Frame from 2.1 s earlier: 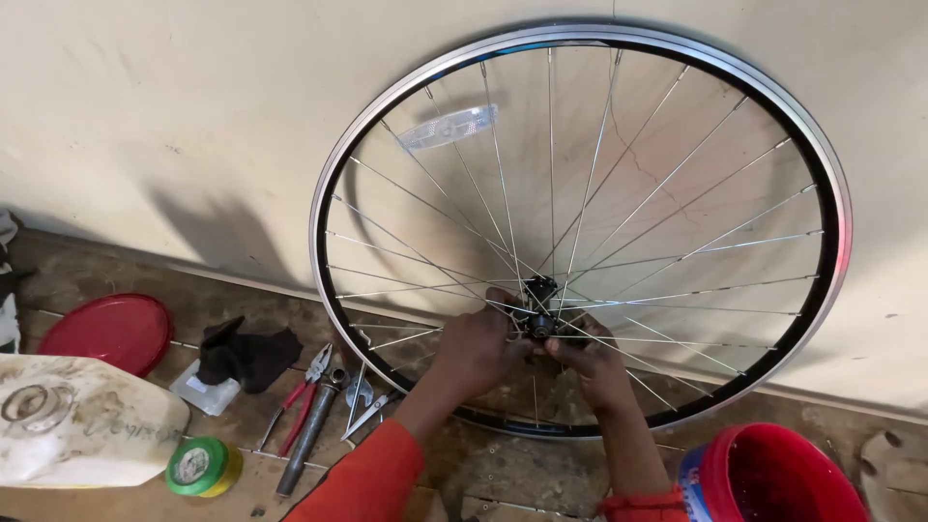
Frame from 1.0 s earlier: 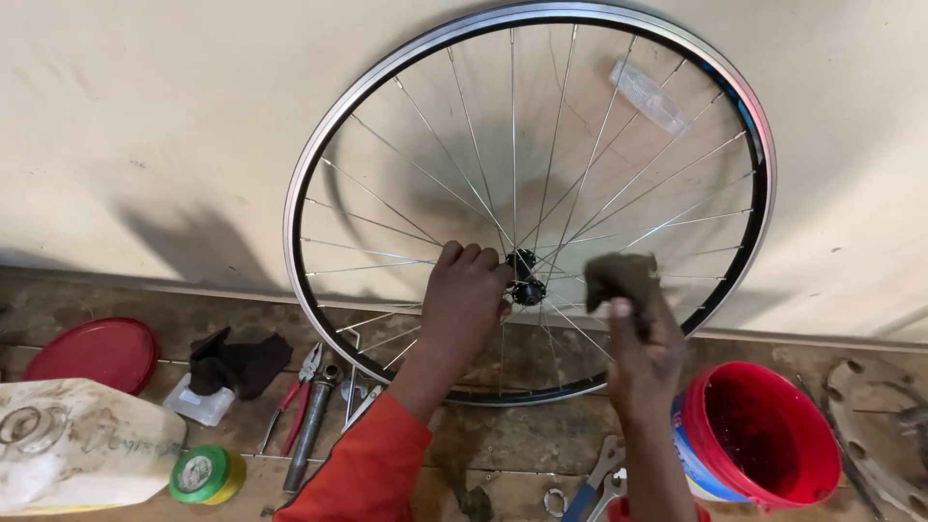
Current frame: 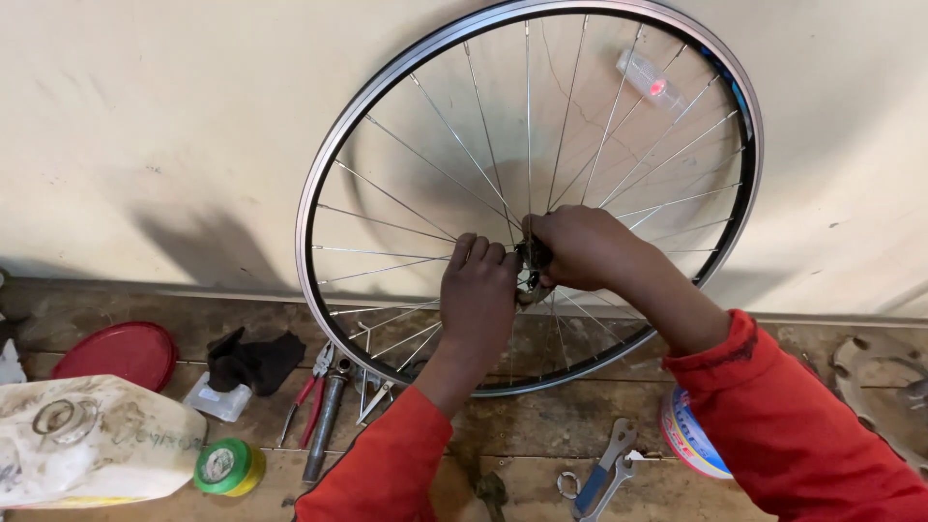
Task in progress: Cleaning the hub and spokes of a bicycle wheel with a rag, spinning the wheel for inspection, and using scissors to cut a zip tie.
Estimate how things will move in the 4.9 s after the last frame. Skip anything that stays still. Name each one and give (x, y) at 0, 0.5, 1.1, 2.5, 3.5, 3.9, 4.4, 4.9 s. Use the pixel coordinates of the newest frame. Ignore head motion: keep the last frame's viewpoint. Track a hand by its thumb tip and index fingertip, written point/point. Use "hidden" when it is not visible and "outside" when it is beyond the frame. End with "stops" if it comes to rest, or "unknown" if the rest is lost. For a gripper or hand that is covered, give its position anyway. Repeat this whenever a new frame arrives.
bicycle wheel with blue rim tape: (529, 218) (530, 220) (528, 222) (519, 223) (565, 256) (556, 257) (545, 275) (534, 339)
dirty olive-green rag: (534, 261) (529, 263) (525, 260) (675, 328) (564, 330) (551, 322) (555, 336) (553, 387)
left hand: (511, 272)/(507, 264) (513, 271)/(505, 265) (515, 285)/(504, 268) (497, 314)/(494, 307) (531, 343)/(524, 331) (523, 347)/(497, 355) (525, 352)/(516, 343) (517, 369)/(509, 351)
right hand: (544, 282)/(536, 239) (530, 279)/(533, 228) (523, 278)/(539, 252) (705, 332)/(711, 316) (554, 350)/(546, 299) (563, 364)/(537, 295) (554, 367)/(561, 311) (546, 385)/(558, 377)

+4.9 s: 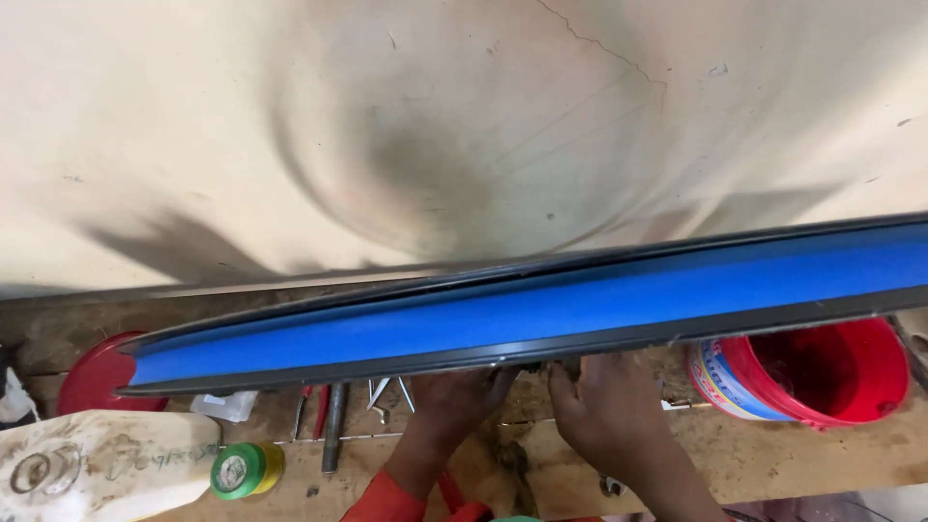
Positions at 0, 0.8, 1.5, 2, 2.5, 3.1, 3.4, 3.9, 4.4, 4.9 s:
bicycle wheel with blue rim tape: (536, 316) (548, 300) (557, 254) (514, 200) (564, 201) (566, 197) (576, 211) (575, 218) (583, 228) (584, 220)
dirty olive-green rag: (563, 367) (590, 351) (618, 310) (698, 319) (569, 316) (570, 310) (601, 310) (592, 311) (591, 314) (592, 323)
left hand: (520, 352)/(509, 333) (533, 349)/(528, 335) (541, 341)/(529, 335) (523, 323)/(477, 358) (522, 332)/(493, 358) (538, 337)/(506, 349) (552, 341)/(542, 327) (557, 349)/(543, 342) (556, 353)/(545, 345) (553, 351)/(535, 343)
right hand: (555, 366)/(568, 355) (558, 354)/(559, 339) (625, 315)/(653, 294) (737, 311)/(765, 307) (557, 346)/(573, 288) (577, 340)/(587, 259) (589, 328)/(610, 278) (594, 345)/(608, 287) (585, 351)/(575, 301) (591, 343)/(592, 311)

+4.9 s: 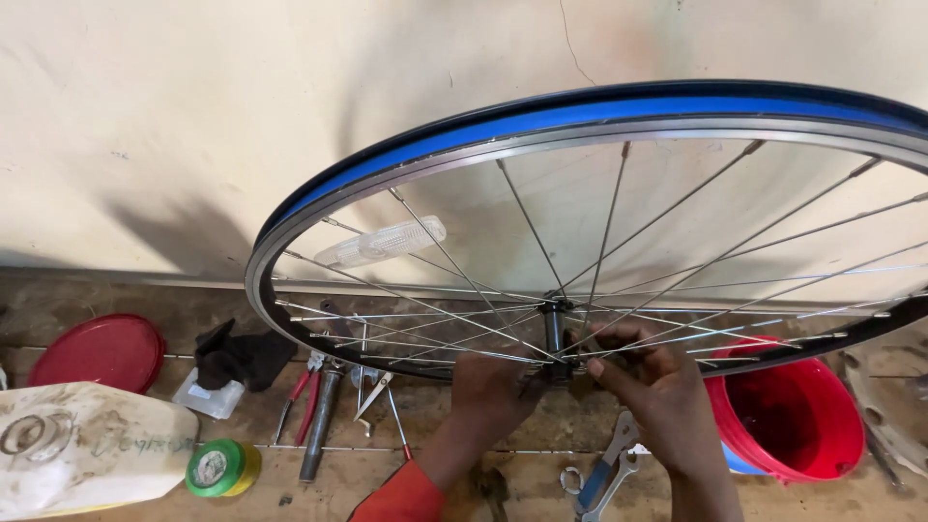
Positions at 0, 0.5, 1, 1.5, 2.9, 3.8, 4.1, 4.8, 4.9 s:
bicycle wheel with blue rim tape: (587, 258) (589, 253) (589, 270) (590, 274) (586, 285) (588, 267) (583, 258) (577, 240) (573, 240)
dirty olive-green rag: (592, 348) (600, 347) (607, 346) (612, 355) (591, 351) (594, 352) (586, 364) (574, 337) (568, 337)
left hand: (547, 376)/(532, 366) (551, 363)/(548, 341) (544, 376)/(530, 375) (540, 381)/(529, 382) (551, 378)/(554, 350) (541, 379)/(538, 367) (551, 367)/(542, 340) (508, 363)/(490, 330) (523, 364)/(523, 324)
right hand: (590, 366)/(592, 338) (591, 371)/(592, 327) (625, 333)/(633, 323) (607, 359)/(606, 350) (576, 379)/(566, 314) (565, 364)/(585, 357) (555, 365)/(557, 358) (553, 343)/(578, 370) (549, 346)/(563, 364)

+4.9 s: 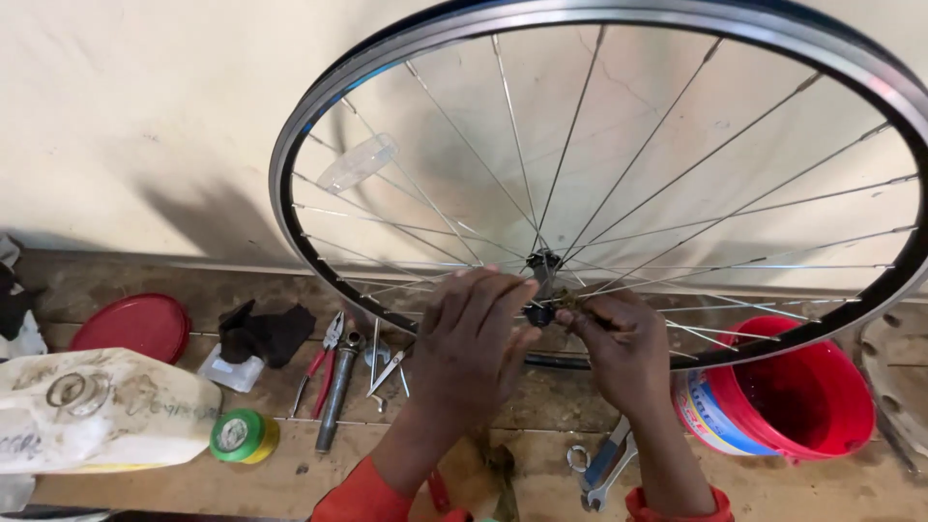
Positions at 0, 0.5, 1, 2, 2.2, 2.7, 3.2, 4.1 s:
bicycle wheel with blue rim tape: (583, 210) (568, 193) (553, 171) (540, 153) (538, 158) (578, 173) (526, 162) (589, 213)
dirty olive-green rag: (577, 306) (742, 235) (743, 153) (711, 56) outside (689, 166) (610, 191) (257, 305)
left hand: (532, 323)/(533, 286) (563, 292)/(519, 264) (588, 250)/(547, 250) (582, 225)/(542, 231) (586, 226)/(542, 233) (587, 233)/(546, 225) (332, 139)/(284, 124) (413, 330)/(456, 253)
right hand: (559, 314)/(572, 332) (728, 249)/(755, 256) (625, 210)/(630, 203) (639, 174)/(631, 173) (725, 123)/(720, 117) (693, 209)/(706, 200) unknown

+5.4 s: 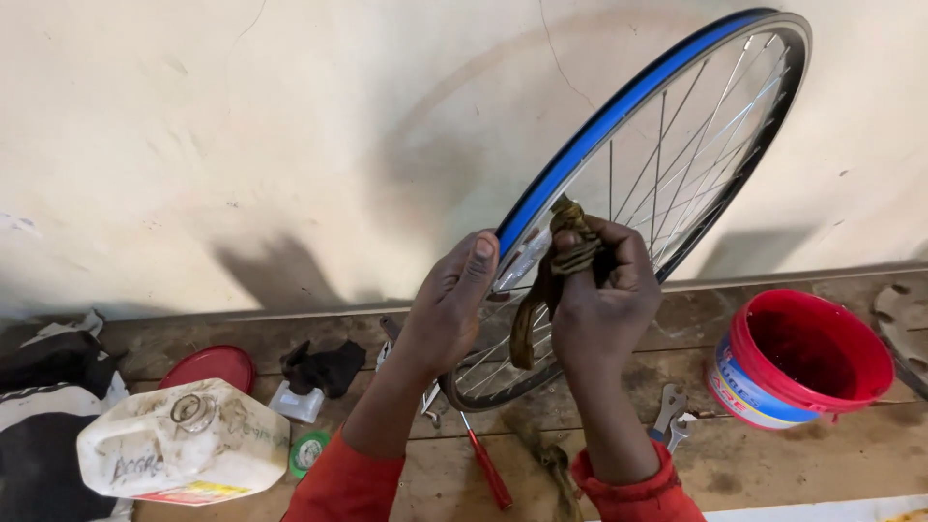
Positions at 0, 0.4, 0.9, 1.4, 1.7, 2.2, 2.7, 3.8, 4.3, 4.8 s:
bicycle wheel with blue rim tape: (626, 218) (634, 214) (615, 220) (616, 236) (608, 227) (601, 232) (619, 265) (571, 334) (513, 390) (658, 408)
dirty olive-green rag: (563, 261) (526, 287) (452, 355) (487, 416) (538, 424) (546, 427) stops
left hand: (477, 258)/(513, 247) (470, 238)/(519, 229) (448, 244)/(491, 268) (430, 248)/(467, 265) (413, 278)/(466, 291) (516, 241)/(520, 212) (528, 255)/(578, 273) (545, 319)/(547, 339) (478, 360)/(514, 388) (576, 385)/(589, 423)
right hand: (571, 236)/(577, 229) (538, 264)/(551, 268) (445, 352)/(456, 342) (521, 417)/(508, 404) (567, 423)/(567, 395) (626, 281)/(640, 285) (660, 298)/(649, 331) (624, 362)/(601, 415) outside/(575, 465) outside/(703, 499)

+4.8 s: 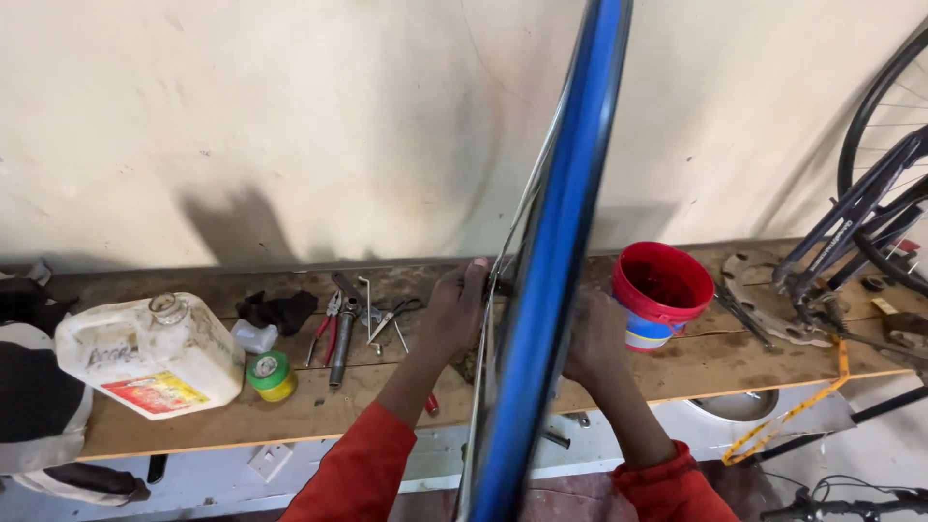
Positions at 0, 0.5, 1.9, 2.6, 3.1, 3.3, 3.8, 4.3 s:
bicycle wheel with blue rim tape: (539, 283) (569, 292) (573, 285) (566, 283) (568, 283) (566, 283) (558, 280) (550, 280)
left hand: (481, 259)/(492, 294) (486, 270)/(497, 313) (481, 269)/(496, 308) (476, 269)/(491, 309) stops
right hand: (535, 307)/(556, 316) (579, 266)/(553, 299) (573, 262)/(562, 322) (579, 257)/(561, 319) (582, 260)/(565, 324) (575, 252)/(560, 321) (565, 261)/(549, 317) (562, 277)/(550, 320)

